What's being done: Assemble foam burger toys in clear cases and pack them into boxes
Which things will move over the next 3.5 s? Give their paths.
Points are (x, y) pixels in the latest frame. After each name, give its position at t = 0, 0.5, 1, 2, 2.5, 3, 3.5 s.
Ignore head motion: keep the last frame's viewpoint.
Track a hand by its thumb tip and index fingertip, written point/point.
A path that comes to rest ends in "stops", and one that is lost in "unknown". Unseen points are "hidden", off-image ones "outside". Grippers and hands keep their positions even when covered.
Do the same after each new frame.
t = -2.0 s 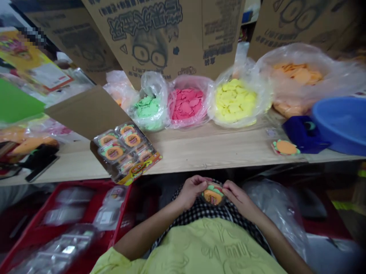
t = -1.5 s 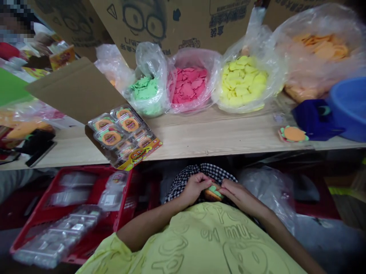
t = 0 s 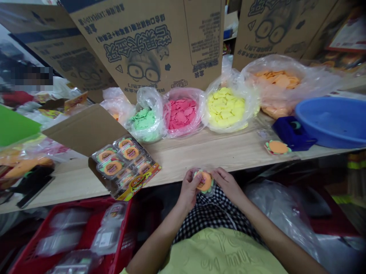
foam burger in clear case: (204, 181) (201, 180) (197, 169) (214, 217) (214, 216) (213, 197) (217, 170)
left hand: (201, 175)/(200, 172) (198, 173)/(196, 169) (193, 165)/(193, 165) (217, 205)/(217, 210) (215, 206)/(214, 198) (214, 200)/(208, 186) (224, 177)/(210, 162)
right hand: (213, 172)/(214, 179) (210, 169)/(212, 177) (206, 174)/(208, 179) (219, 210)/(221, 215) (221, 205)/(227, 212) (223, 190)/(225, 196) (230, 176)/(226, 177)

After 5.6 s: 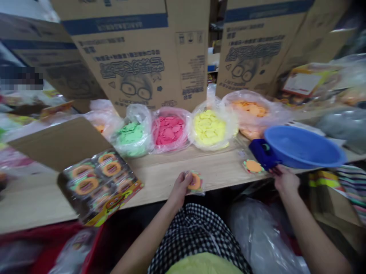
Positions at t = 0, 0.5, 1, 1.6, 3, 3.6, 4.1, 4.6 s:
foam burger in clear case: (195, 183) (189, 180) (181, 182) (164, 187) (116, 178) (113, 181) stops
foam burger in clear case: (253, 167) (253, 167) (253, 167) (253, 167) (251, 167) (231, 172) (195, 178) (195, 178)
left hand: (190, 174)/(192, 177) (185, 173)/(189, 173) (175, 177)/(179, 175) (152, 182)/(158, 179) (128, 174)/(125, 164) (178, 179)/(178, 173) (184, 169)/(182, 163) (196, 186)/(194, 172)
right hand: (277, 163)/(279, 168) (231, 175)/(227, 168) (189, 180)/(188, 166) (169, 185)/(174, 189) (242, 171)/(265, 165) (225, 176)/(244, 165) (192, 186)/(204, 169) (193, 185)/(202, 171)

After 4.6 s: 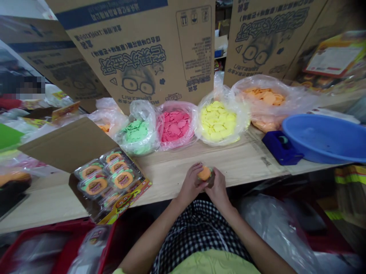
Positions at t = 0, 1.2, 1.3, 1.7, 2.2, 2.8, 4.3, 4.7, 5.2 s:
foam burger in clear case: (205, 174) (206, 173) (205, 174) (204, 173) (203, 180) (205, 237) (196, 220) (195, 197) (198, 201)
left hand: (207, 184)/(205, 169) (206, 183)/(210, 175) (205, 177)/(208, 173) (206, 172)/(202, 162) (205, 180)/(198, 165) (196, 220)/(200, 218) (198, 207)/(199, 196) (198, 193)/(196, 184) (200, 199)/(197, 190)
right hand: (204, 182)/(213, 168) (216, 169)/(214, 171) (214, 168)/(214, 172) (211, 166)/(212, 174) (212, 173)/(213, 180) (217, 230)/(216, 233) (205, 206)/(204, 208) (207, 191)/(210, 199) (208, 193)/(211, 199)

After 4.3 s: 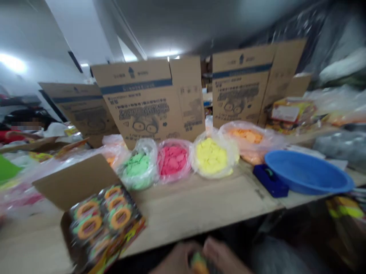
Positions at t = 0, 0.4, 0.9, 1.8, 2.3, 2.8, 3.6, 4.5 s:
foam burger in clear case: (199, 263) (197, 232) (200, 237) outside outside outside outside outside
left hand: (200, 246)/(201, 235) (199, 227)/(197, 218) (201, 234)/(198, 225) outside (198, 271)/outside outside outside outside
right hand: (207, 243)/(206, 248) (207, 224)/(211, 236) (209, 227)/(213, 236) outside outside outside outside outside

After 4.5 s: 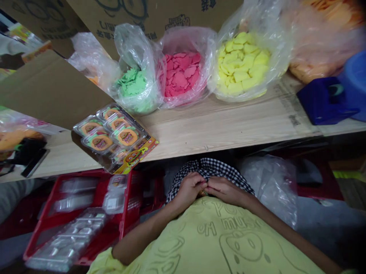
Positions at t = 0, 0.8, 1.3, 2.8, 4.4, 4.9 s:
foam burger in clear case: (204, 190) (211, 165) (218, 149) (206, 135) hidden hidden
left hand: (207, 184)/(206, 188) (219, 176)/(212, 150) (227, 154)/(216, 138) (204, 134)/(203, 127) unknown
right hand: (207, 189)/(211, 194) (223, 159)/(223, 164) (262, 141)/(257, 144) (322, 123)/(319, 128) unknown

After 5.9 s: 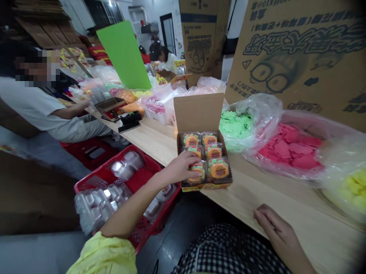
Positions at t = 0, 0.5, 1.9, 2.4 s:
foam burger in clear case: (196, 173) (253, 204) stops
open cardboard display box: (204, 158) (203, 157) (266, 188) (263, 186)
left hand: (201, 174)/(205, 161) (179, 165)/(181, 156) (239, 215)/(242, 211) (238, 214)/(240, 211)
right hand: (256, 216)/(257, 224) (243, 175)/(235, 169) (325, 263)/(317, 250) (317, 259)/(309, 250)

